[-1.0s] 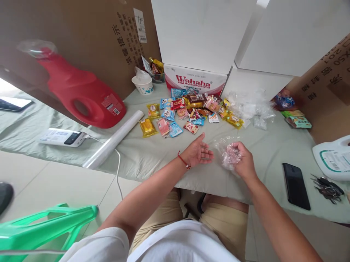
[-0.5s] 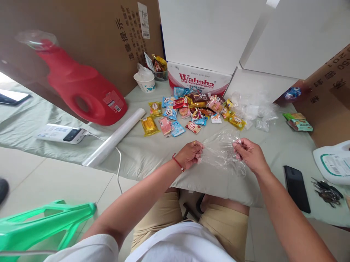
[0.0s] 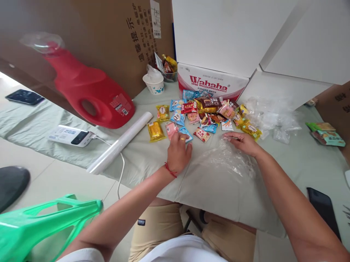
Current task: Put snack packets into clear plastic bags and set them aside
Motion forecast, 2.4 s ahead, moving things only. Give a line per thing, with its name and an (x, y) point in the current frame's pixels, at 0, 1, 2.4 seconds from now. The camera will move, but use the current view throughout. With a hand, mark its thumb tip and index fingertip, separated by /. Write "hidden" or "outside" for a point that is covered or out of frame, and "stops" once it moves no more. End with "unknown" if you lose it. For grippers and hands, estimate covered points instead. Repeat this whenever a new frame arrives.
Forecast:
left hand: (189, 143)/(190, 138) (216, 159)/(218, 148) (170, 107)/(172, 109)
right hand: (227, 139)/(223, 135) (244, 162)/(239, 155) (200, 155)/(198, 146)

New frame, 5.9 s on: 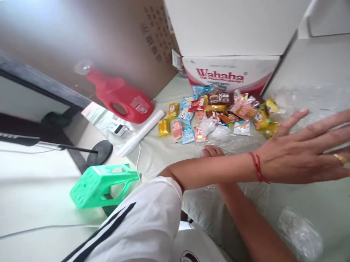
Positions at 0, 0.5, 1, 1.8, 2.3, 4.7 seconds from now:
clear plastic snack container: (179, 65) (179, 65) (179, 65) (182, 61) (181, 66) outside
yellow cake packet: (164, 128) (164, 128) (194, 134) (205, 135) stops
yellow cake packet: (173, 110) (173, 110) (183, 116) (186, 124) stops
pink snack packet: (177, 130) (177, 130) (206, 133) (225, 133) (225, 133) hidden
left hand: (342, 164)/(311, 161) (160, 112)/(161, 113) (187, 117)/(184, 112) (187, 73)/(189, 64) (185, 78)/(186, 77) (230, 177)/(230, 185)

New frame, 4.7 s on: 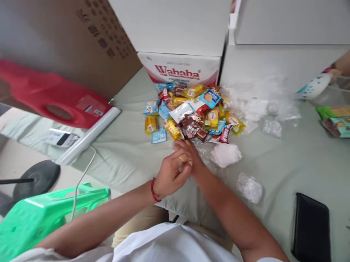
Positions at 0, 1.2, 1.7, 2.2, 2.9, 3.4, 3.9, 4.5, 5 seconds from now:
clear plastic wrap sheet: (211, 160) (211, 160) (211, 160) (211, 160) (179, 181) (192, 184) (183, 191) stops
brown and orange snack packet: (186, 134) (186, 134) (186, 134) (186, 134) (186, 134) (186, 134) (177, 158) (174, 184) (178, 180)
small brown snack packet: hidden (177, 125) (177, 125) (177, 125) (177, 125) (177, 125) (177, 125) (177, 125) (184, 121)
green snack packet bundle: (336, 122) (328, 125) (328, 113) (329, 105) stops
left hand: (191, 158)/(192, 165) (160, 176)/(163, 159) (160, 175)/(164, 158) (161, 176)/(164, 159) (140, 190)/(149, 177) (166, 171)/(170, 155) (169, 172)/(169, 152) stops

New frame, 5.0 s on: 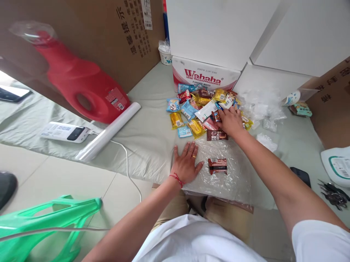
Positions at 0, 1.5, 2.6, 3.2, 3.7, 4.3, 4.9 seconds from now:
clear plastic wrap sheet: (220, 173) (220, 173) (214, 173) (223, 174) (221, 161) (224, 161) (225, 161)
small brown snack packet: (217, 116) (216, 162) (218, 160) stops
left hand: (203, 162)/(198, 146) (203, 161)/(200, 145) (197, 159)/(196, 145) (189, 183)/(202, 167) (196, 154)/(191, 163) (199, 156)/(215, 153) (203, 156)/(220, 152)
right hand: (216, 121)/(218, 113) (219, 170)/(213, 155) (235, 201)/(229, 190) (244, 165)/(241, 165) (241, 153)/(243, 159) (227, 141)/(227, 139) (225, 144)/(229, 144)

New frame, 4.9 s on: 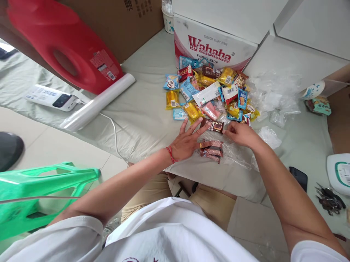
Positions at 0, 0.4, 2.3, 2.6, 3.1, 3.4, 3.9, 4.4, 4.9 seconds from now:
clear plastic wrap sheet: (219, 151) (218, 154) (206, 159) (197, 158) (200, 166) (203, 164) (222, 163) (226, 163) (208, 164)
brown and orange snack packet: (211, 151) (211, 151) (209, 159) (208, 160) (209, 163) (211, 160) (218, 162) (221, 163) (208, 164)
small brown snack packet: (212, 148) (212, 148) (209, 158) (209, 159) (209, 161) hidden hidden hidden hidden
left hand: (196, 143)/(215, 141) (195, 146)/(215, 145) (207, 145)/(206, 129) (177, 154)/(171, 160) (188, 163)/(189, 161) (206, 153)/(204, 154) (214, 156)/(218, 150) (218, 159)/(222, 158) (203, 159)/(199, 149)
right hand: (223, 133)/(227, 134) (221, 142)/(226, 144) (218, 170)/(202, 165) (218, 168)/(204, 168) (215, 176)/(206, 172) (209, 173)/(203, 169) (231, 153)/(231, 153) (231, 153)/(233, 157) (217, 155)/(214, 154)

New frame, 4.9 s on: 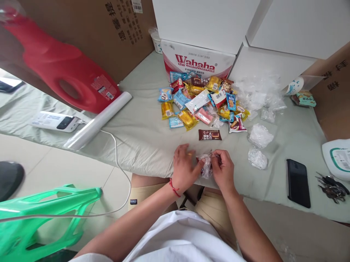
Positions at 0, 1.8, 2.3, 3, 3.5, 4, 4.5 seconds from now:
clear plastic wrap sheet: (206, 165) (301, 115) (299, 92) (299, 99) stops
brown and orange snack packet: (206, 165) (301, 115) (299, 92) (299, 99) stops
small brown snack packet: hidden (302, 115) (300, 92) hidden hidden hidden hidden
crumpled clear plastic wrap: (258, 158) (258, 158) (258, 158) (255, 158) (255, 158) (209, 149) (213, 154)
right hand: (214, 155)/(212, 155) (309, 103)/(307, 105) (302, 89)/(296, 91) (257, 159)/(260, 159) (249, 157)/(252, 157) (214, 153)/(214, 152) (245, 145)/(233, 144)

